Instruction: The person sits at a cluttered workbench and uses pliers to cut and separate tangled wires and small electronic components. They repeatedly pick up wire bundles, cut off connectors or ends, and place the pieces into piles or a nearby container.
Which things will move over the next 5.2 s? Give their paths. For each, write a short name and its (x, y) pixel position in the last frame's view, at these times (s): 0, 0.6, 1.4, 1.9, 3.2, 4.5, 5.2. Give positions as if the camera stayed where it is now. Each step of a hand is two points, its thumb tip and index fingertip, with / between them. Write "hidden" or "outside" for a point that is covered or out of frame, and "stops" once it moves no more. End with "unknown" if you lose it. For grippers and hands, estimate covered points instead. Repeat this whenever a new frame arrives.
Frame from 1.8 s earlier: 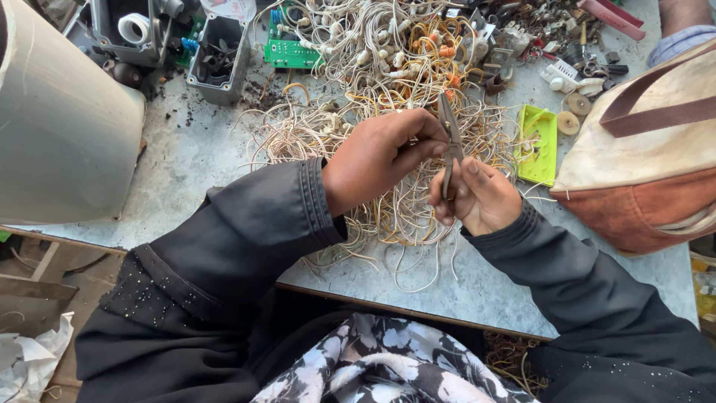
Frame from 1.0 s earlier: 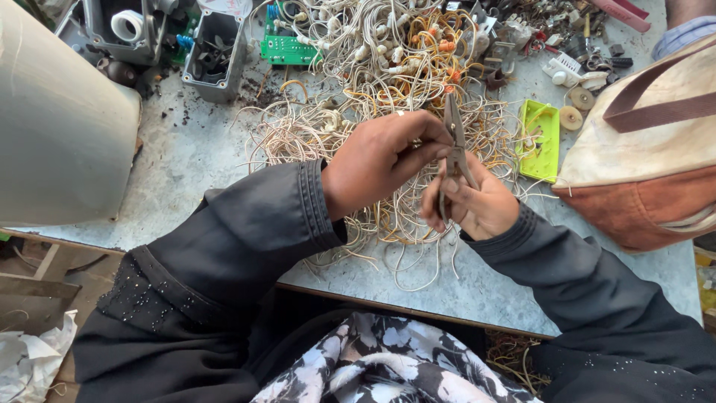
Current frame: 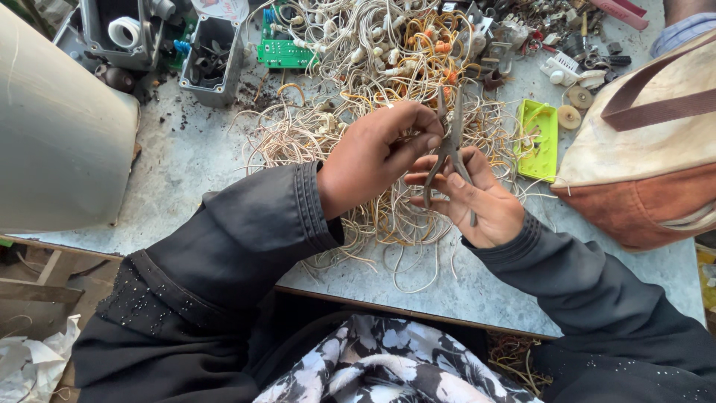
grey metal needle-nose pliers: (451, 146) (451, 159) (449, 163) (451, 172) (439, 177) (425, 191) (408, 198)
small white plastic plug: (441, 143) (443, 152) (443, 153) (444, 162) (399, 89) (421, 120) (411, 131)
left hand: (434, 141)/(434, 130) (434, 155)/(434, 143) (430, 155)/(445, 119) (429, 161)/(449, 141) (401, 100)/(407, 80) (407, 121)/(417, 110) (406, 125)/(424, 91)
right hand: (458, 175)/(449, 167) (448, 182)/(437, 178) (443, 183)/(428, 178) (436, 198)/(434, 200) (453, 194)/(424, 178) (437, 210)/(418, 198) (420, 215)/(397, 210)

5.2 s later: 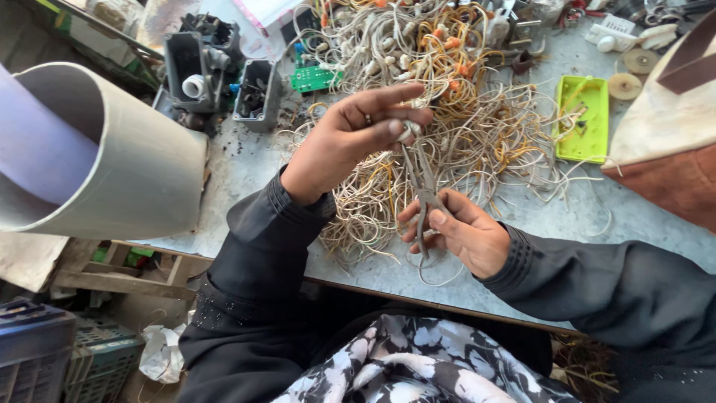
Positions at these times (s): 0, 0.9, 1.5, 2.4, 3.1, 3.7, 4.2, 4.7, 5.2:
grey metal needle-nose pliers: (426, 195) (429, 190) (436, 180) (442, 180) (438, 165) (434, 162) (434, 170) (438, 172) (431, 156)
small white plastic plug: (408, 131) (420, 118) (440, 137) (448, 174) (440, 154) hidden hidden hidden (424, 129)
left hand: (399, 127)/(418, 87) (409, 127)/(426, 103) (422, 156)/(444, 129) (423, 188)/(452, 173) (429, 161)/(442, 144) (421, 166)/(441, 151) (418, 179)/(444, 164) (422, 187)/(450, 177) (420, 146)/(430, 126)
right hand: (440, 211)/(417, 208) (445, 206)/(420, 203) (450, 197)/(432, 192) (444, 195)/(435, 227) (446, 186)/(434, 172) (455, 173)/(436, 168) (445, 175)/(430, 210) (437, 190)/(439, 216) (441, 177)/(439, 167)

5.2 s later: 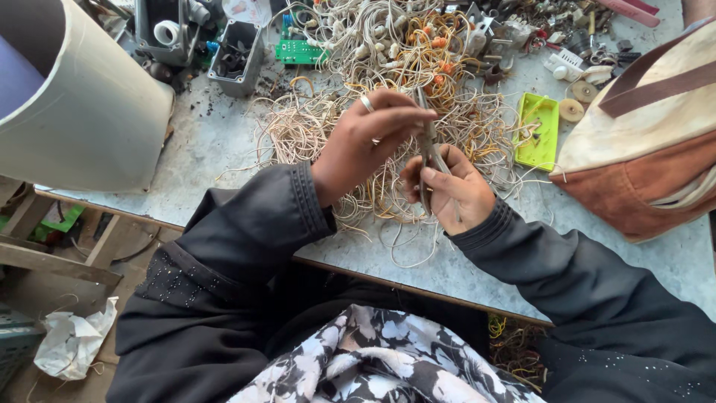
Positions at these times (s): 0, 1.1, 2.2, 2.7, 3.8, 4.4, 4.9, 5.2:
grey metal needle-nose pliers: (428, 148) (426, 149) (428, 149) (549, 32) (513, 41) stops
small white plastic plug: (426, 121) hidden (395, 81) (357, 28) (379, 43) (302, 1) hidden hidden
thin metal jack pin: hidden hidden hidden hidden (394, 61) (430, 85) (426, 85) (411, 99)
left hand: (419, 137)/(433, 118) (417, 151)/(427, 138) (381, 86)/(381, 72) (359, 33)/(364, 9) (363, 49)/(363, 34) (306, 6)/outside outside unknown
right hand: (430, 171)/(429, 162) (428, 166)/(418, 181) (442, 183)/(425, 165) (549, 63)/(544, 52) (401, 82)/(386, 84) (418, 103)/(409, 86) (413, 96)/(454, 58) (406, 96)/(446, 50)

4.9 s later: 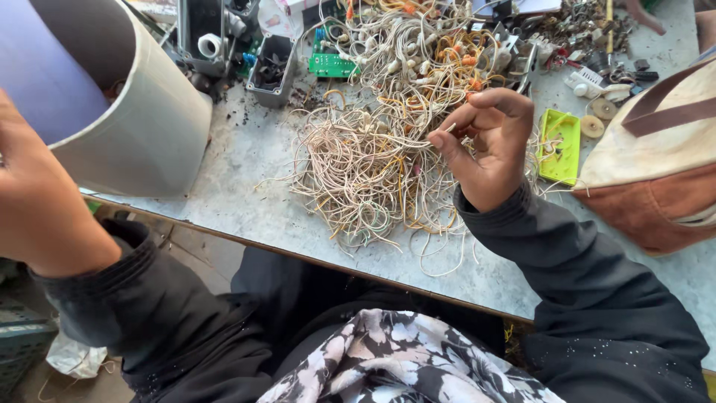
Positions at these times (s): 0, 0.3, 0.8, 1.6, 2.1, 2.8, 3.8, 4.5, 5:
red-handled combination pliers: (595, 30) (595, 30) (595, 30) (469, 120) (504, 80) hidden (654, 161) (584, 197) (484, 330)
thin metal jack pin: (450, 129) (436, 139) (460, 125) (422, 104) (421, 101) hidden (441, 148) (452, 145) (545, 211)
right hand: (436, 136)/(477, 107) (430, 136)/(469, 100) (476, 110)/(498, 92) (499, 134)/(495, 123) (530, 94)/(531, 90) (686, 112)/(680, 118) (671, 176)/(643, 167) (557, 237)/(546, 212) (461, 357)/(458, 329)

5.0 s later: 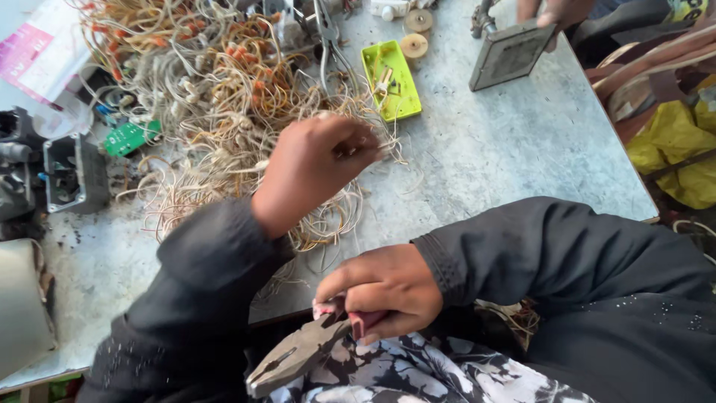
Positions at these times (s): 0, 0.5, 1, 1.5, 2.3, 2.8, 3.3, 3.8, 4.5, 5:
thin metal jack pin: (381, 147) (448, 75) (445, 66) (446, 68) (442, 62) (439, 69) (440, 74) (439, 61) (423, 58) (430, 63)
left hand: (379, 153)/(371, 142) (442, 85)/(416, 70) (439, 73)/(414, 62) (439, 70)/(421, 64) (438, 64)/(416, 63) (437, 74)/(421, 69) (431, 83)/(424, 74) (430, 69)/(425, 56) (417, 64)/(415, 56) (426, 60)/(423, 61)
right hand: (368, 340)/(357, 313) (363, 351)/(353, 325) (359, 356)/(350, 327) (358, 356)/(350, 325) stops

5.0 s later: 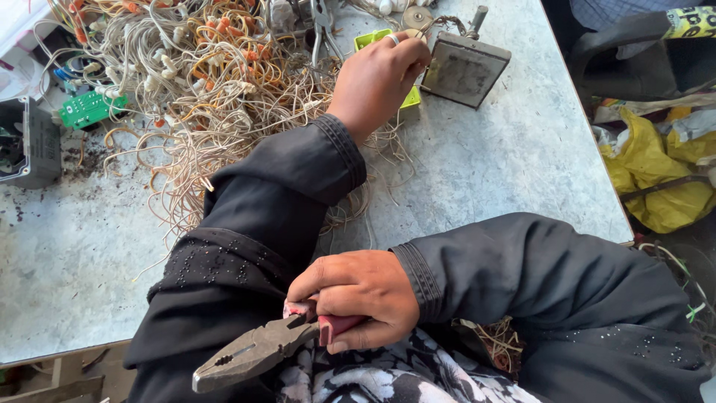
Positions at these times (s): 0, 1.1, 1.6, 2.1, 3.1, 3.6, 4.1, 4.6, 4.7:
red-handled combination pliers: (288, 334) (289, 326) (289, 325) (290, 324) (316, 206) (310, 218) (297, 230) (300, 235) (301, 239)
white wire with connector end: hidden hidden hidden hidden (214, 124) (233, 187) (247, 234) (216, 225) (216, 225)
left hand: (423, 62)/(420, 63) (422, 73)/(433, 55) (419, 65)/(423, 56) (422, 59)/(422, 54) (112, 67)/(132, 61) (178, 243)/(160, 218) (260, 262)/(234, 245) (224, 236)/(213, 220) (224, 238)/(215, 218)
right hand: (334, 352)/(327, 323) (334, 347)/(332, 318) (334, 346)/(331, 316) (336, 344)/(333, 315) (358, 237)/(331, 228) (354, 251)/(346, 251) (344, 261)/(340, 262) (350, 263)/(341, 263) (352, 264)/(335, 261)

